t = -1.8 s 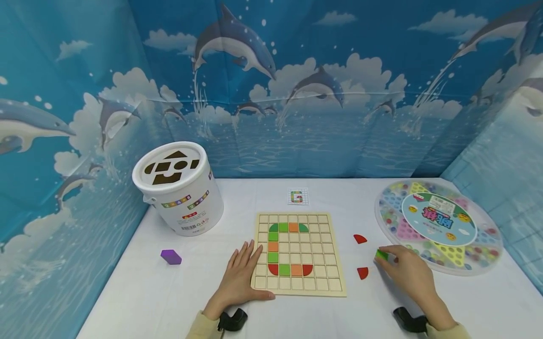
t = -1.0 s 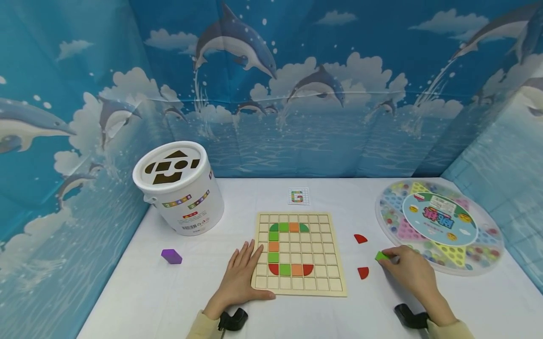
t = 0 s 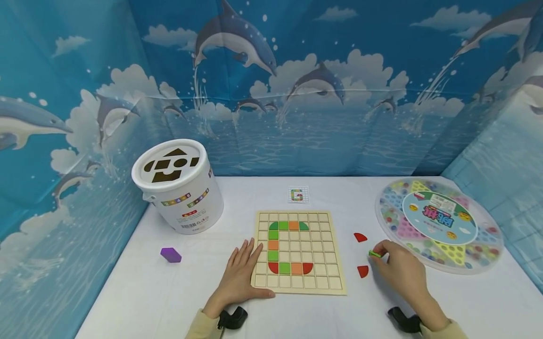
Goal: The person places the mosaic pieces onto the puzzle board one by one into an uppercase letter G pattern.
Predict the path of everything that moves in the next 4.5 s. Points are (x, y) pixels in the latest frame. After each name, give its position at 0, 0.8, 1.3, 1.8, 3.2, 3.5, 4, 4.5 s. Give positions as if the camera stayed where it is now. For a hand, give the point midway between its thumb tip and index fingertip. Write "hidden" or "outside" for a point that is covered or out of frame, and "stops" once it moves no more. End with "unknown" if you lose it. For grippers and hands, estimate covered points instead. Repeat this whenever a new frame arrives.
green square mosaic piece: (375, 254) (320, 250) (307, 256) stops
right hand: (381, 257) (330, 250) (318, 254) (317, 256) (320, 256) (335, 252) (368, 238) (371, 238)

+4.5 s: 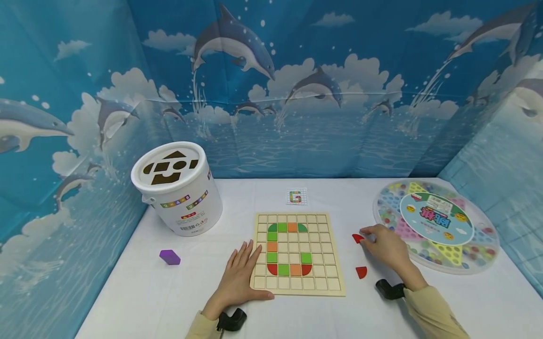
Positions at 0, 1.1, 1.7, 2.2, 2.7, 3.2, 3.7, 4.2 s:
red quarter-circle mosaic piece: (358, 238) (360, 242) (357, 243) (335, 242) (313, 244) (305, 246) stops
right hand: (369, 239) (368, 246) (363, 246) (340, 245) (320, 244) (313, 245) stops

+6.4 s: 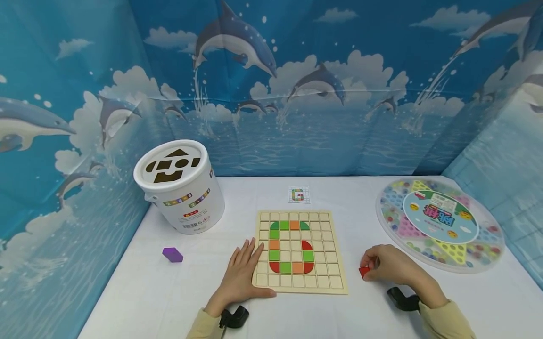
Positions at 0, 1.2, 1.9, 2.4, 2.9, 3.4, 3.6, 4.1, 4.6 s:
red quarter-circle mosaic piece: (364, 271) (339, 259) (311, 242) (303, 237) (300, 241) (296, 245) stops
right hand: (371, 275) (345, 263) (315, 244) (308, 239) (309, 243) stops

